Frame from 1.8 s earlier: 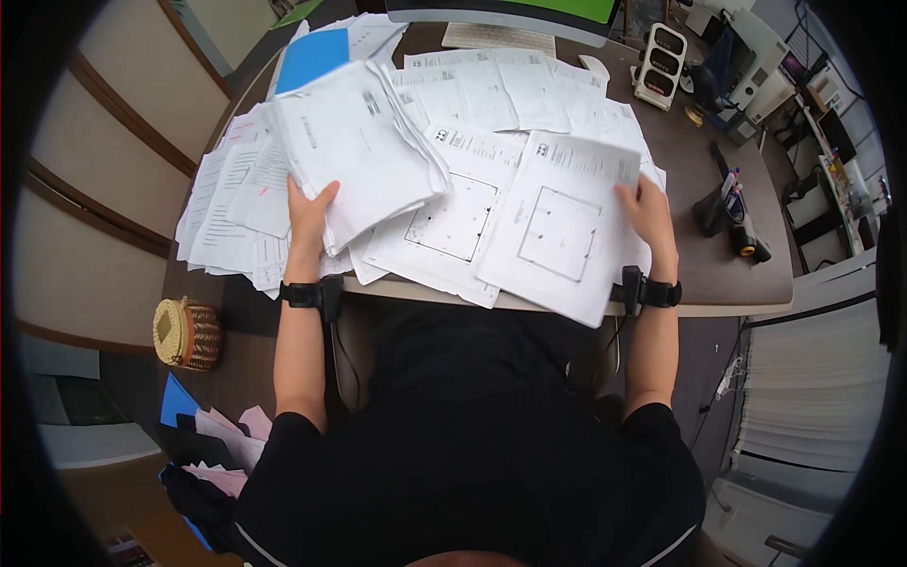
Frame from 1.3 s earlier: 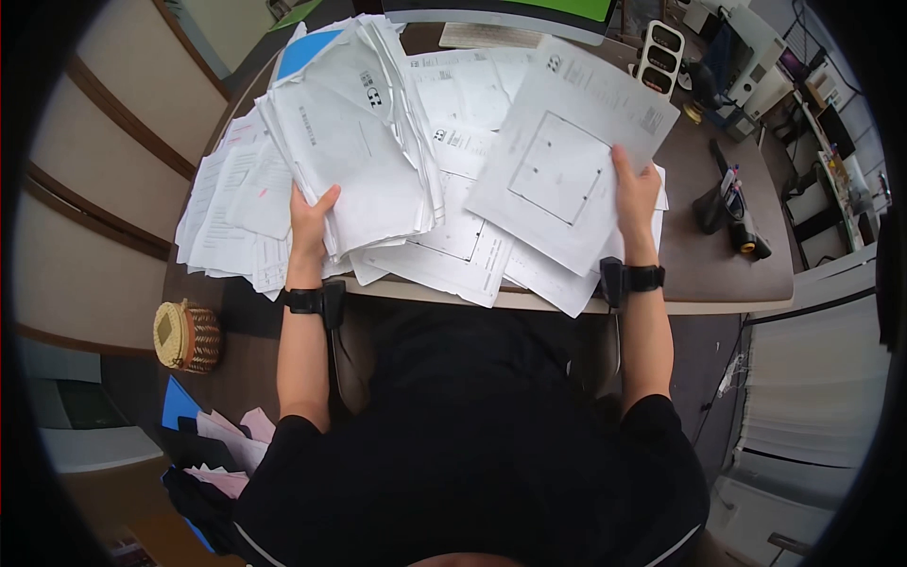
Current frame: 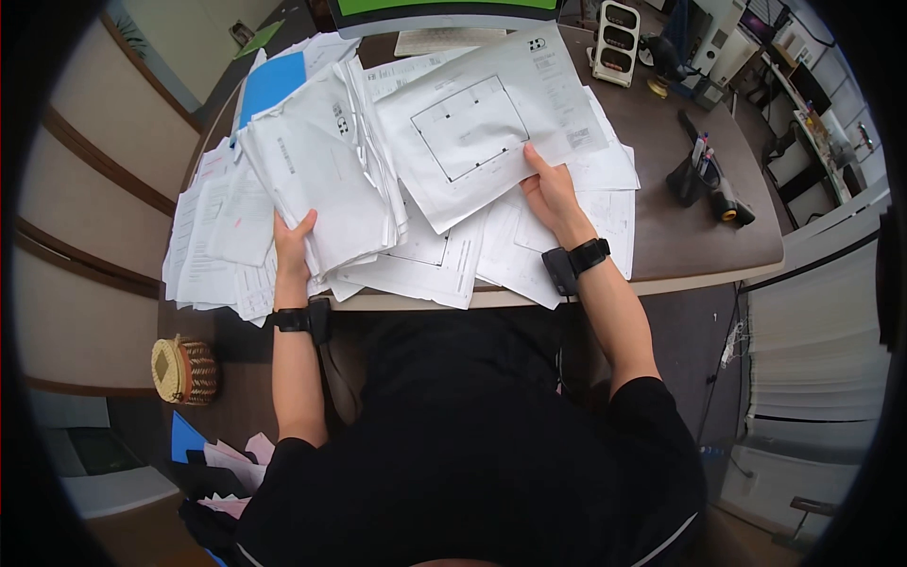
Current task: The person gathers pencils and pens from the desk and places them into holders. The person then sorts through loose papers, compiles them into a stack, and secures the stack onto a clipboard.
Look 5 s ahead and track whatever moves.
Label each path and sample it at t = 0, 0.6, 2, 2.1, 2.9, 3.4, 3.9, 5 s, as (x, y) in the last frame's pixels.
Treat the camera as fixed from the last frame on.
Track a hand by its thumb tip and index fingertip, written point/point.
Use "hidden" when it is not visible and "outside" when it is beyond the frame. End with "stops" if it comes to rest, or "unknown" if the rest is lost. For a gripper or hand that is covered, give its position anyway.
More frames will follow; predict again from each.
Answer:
thick stack of white papers: hidden (326, 172) (472, 157) (469, 122) (495, 107) (600, 125) (586, 128) (579, 131)
white sheet with square diagram: (425, 252) (425, 252) (425, 252) (425, 252) (425, 252) (411, 218) (392, 174) (389, 174)
right hand: (530, 146)/(522, 134) (529, 146)/(521, 132) (513, 153)/(505, 146) (513, 145)/(514, 123) (524, 144)/(528, 135) (591, 145)/(565, 139) (583, 141)/(556, 146) (574, 147)/(551, 152)

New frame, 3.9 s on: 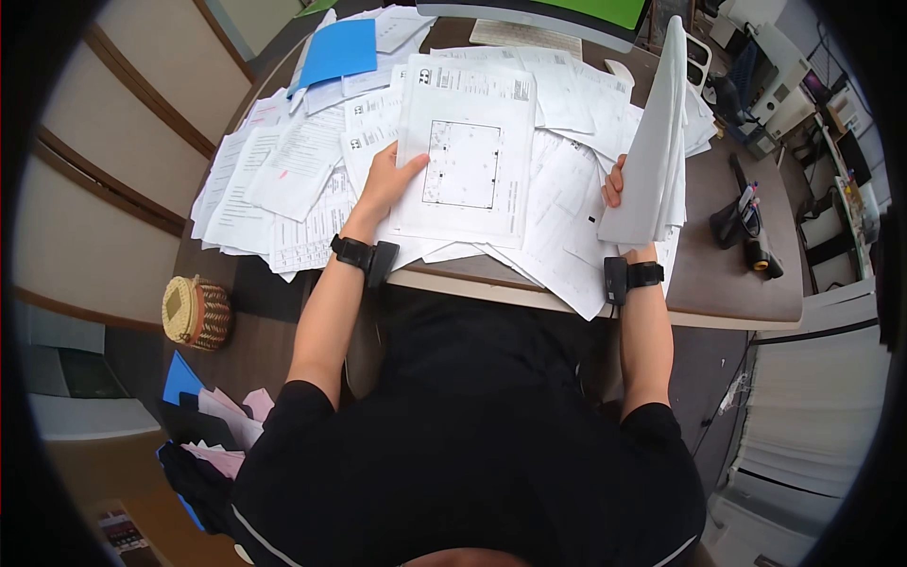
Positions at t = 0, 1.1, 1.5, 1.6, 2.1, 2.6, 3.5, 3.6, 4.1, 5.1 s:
thick stack of white papers: (652, 153) (647, 155) (643, 154) (630, 164) (579, 139) (612, 127) (636, 134) stops
white sheet with square diagram: (463, 156) (460, 155) (464, 155) (477, 152) (484, 214) hidden hidden hidden hidden hidden
white sheet with speckled square diagram: (368, 156) (368, 156) (368, 156) (368, 156) (368, 156) (420, 187) (395, 131) (419, 139) (441, 158) (455, 163)
left hand: (426, 159)/(424, 148) (424, 160)/(422, 148) (429, 159)/(427, 148) (443, 154)/(441, 142) (520, 148)/(520, 129) (373, 178)/(342, 149) (340, 92)/(346, 91) (359, 88)/(365, 83) (408, 102)/(413, 94) (419, 107)/(422, 100)
right hand: (647, 165)/(620, 164) (640, 169)/(617, 168) (631, 171)/(611, 168) (619, 169)/(600, 160) (590, 170)/(586, 159) (616, 159)/(607, 149) (623, 167)/(612, 152) stops

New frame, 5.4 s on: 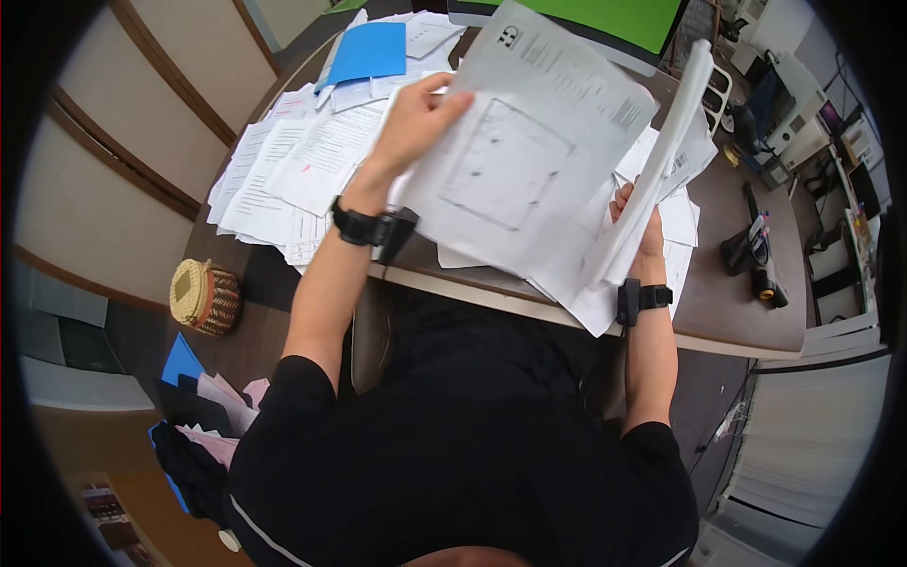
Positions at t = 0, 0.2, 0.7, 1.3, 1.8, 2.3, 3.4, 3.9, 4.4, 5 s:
thick stack of white papers: (659, 167) (633, 175) (591, 114) (634, 142) (652, 154) (660, 160) (661, 157) (616, 163) (589, 115) (554, 136)
white sheet with speckled square diagram: (522, 149) (566, 137) hidden hidden hidden hidden hidden hidden hidden hidden
white sheet with faint technical drawing: (418, 114) (418, 114) (418, 114) (418, 114) (423, 149) (469, 128) (514, 151) (567, 108) (489, 63) hidden
left hand: (475, 103)/(476, 99) (533, 115)/(536, 111) (542, 157)/(521, 107) (419, 152)/(400, 123) (374, 171)/(363, 157) (389, 130)/(395, 116) (404, 131)/(416, 110) (495, 149)/(503, 128) (524, 179)/(506, 127) (506, 148)/(475, 96)
right hand: (639, 190)/(631, 180) (637, 189)/(629, 171) (611, 167)/(637, 143) (641, 174)/(643, 168) (638, 178)/(628, 171) (642, 183)/(628, 175) (637, 185)/(628, 192) (627, 183)/(614, 173) (617, 163)/(634, 145) (585, 176)/(595, 156)

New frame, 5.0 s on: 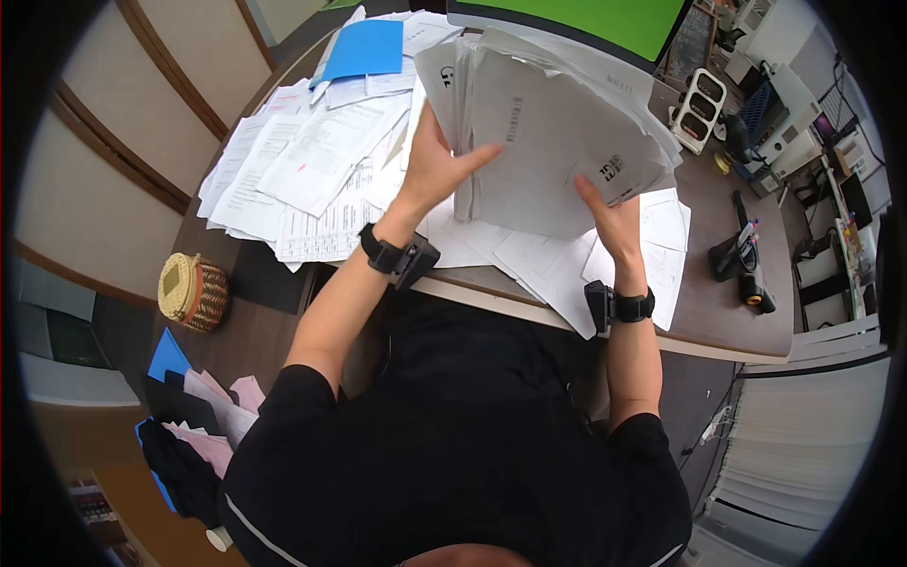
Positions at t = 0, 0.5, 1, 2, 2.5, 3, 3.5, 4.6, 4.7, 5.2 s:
thick stack of white papers: (550, 139) (554, 143) (550, 146) (543, 147) (540, 150) (653, 141) (655, 153) (646, 153) (627, 154) (610, 134)
white printed sheet with small black marks: (460, 120) (460, 120) (460, 120) (460, 120) (460, 120) (460, 120) (462, 125) (512, 117) (544, 115) hidden
left hand: (502, 149)/(473, 97) (523, 86)/(513, 36) (469, 44)/(479, 39) (454, 35)/(478, 39) (476, 125)/(466, 106) (436, 117)/(413, 101) (405, 133)/(398, 116) (391, 103)/(395, 89) (428, 114)/(431, 97) (527, 173)/(525, 138)
right hand: (579, 180)/(589, 160) (583, 185)/(592, 164) (583, 178)/(589, 161) (571, 190)/(578, 176) (562, 198)/(566, 183) (636, 176)/(637, 169) (624, 185)/(618, 175) (611, 187)/(607, 175) (606, 190)/(600, 176) (602, 187)/(616, 169)

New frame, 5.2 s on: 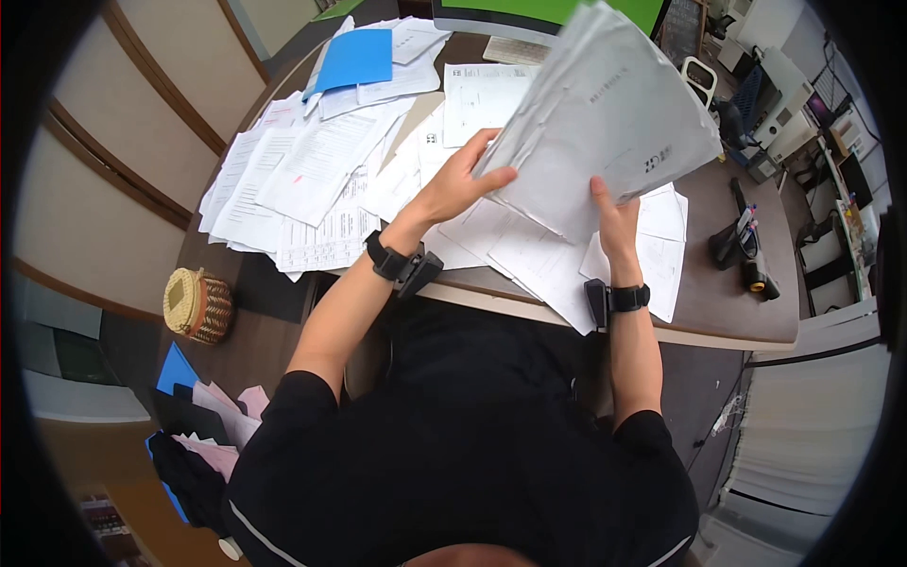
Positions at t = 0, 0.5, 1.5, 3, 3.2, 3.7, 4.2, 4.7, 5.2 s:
thick stack of white papers: (598, 128) (567, 134) (642, 146) (605, 137) (587, 139) (594, 135) (469, 136) (474, 151) (412, 147)
white printed sheet with corner logo: (479, 103) (479, 103) (497, 108) (491, 124) (521, 225) hidden hidden hidden hidden
left hand: (515, 172)/(512, 137) (507, 195)/(507, 176) (434, 138)/(441, 112) (418, 125)/(432, 109) (466, 154)/(479, 139) (489, 181)/(493, 145) (451, 161)/(437, 142) (453, 186)/(441, 162) (413, 175)/(404, 160)
right hand: (594, 181)/(607, 163) (577, 189)/(582, 185) (621, 181)/(622, 172) (606, 183)/(607, 172) (599, 184)/(600, 176) (602, 183)/(604, 175) (532, 191)/(545, 142) (517, 197)/(528, 165) (528, 231)/(526, 147)

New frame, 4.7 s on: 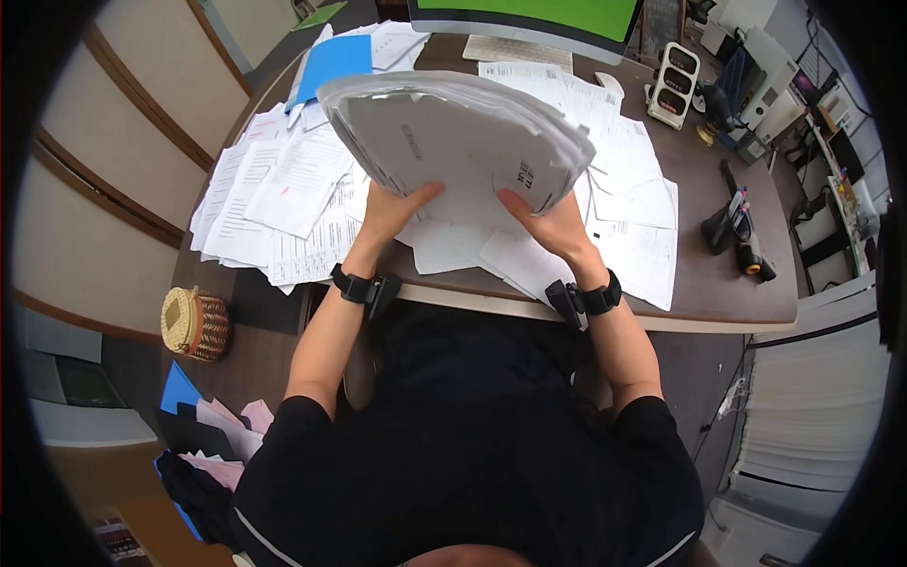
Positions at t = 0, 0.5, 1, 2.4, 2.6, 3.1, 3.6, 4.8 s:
thick stack of white papers: (456, 153) (395, 153) (402, 151) (401, 150) (401, 150) (399, 149) (386, 148) (390, 147)
white printed sheet with small black dots: (527, 77) (527, 77) (528, 105) (523, 108) (522, 108) (528, 123) (530, 130) (542, 142)
left hand: (438, 189)/(425, 166) (397, 180)/(388, 166) (389, 197)/(382, 185) (388, 197)/(380, 185) (387, 197)/(380, 185) (386, 196)/(378, 183) stops
right hand: (502, 196)/(511, 163) (516, 230)/(508, 145) (568, 128)/(592, 124) (554, 135)/(576, 131) (558, 135)/(574, 132) (558, 135)/(573, 147) (566, 169)/(569, 156) (567, 167)/(567, 159)

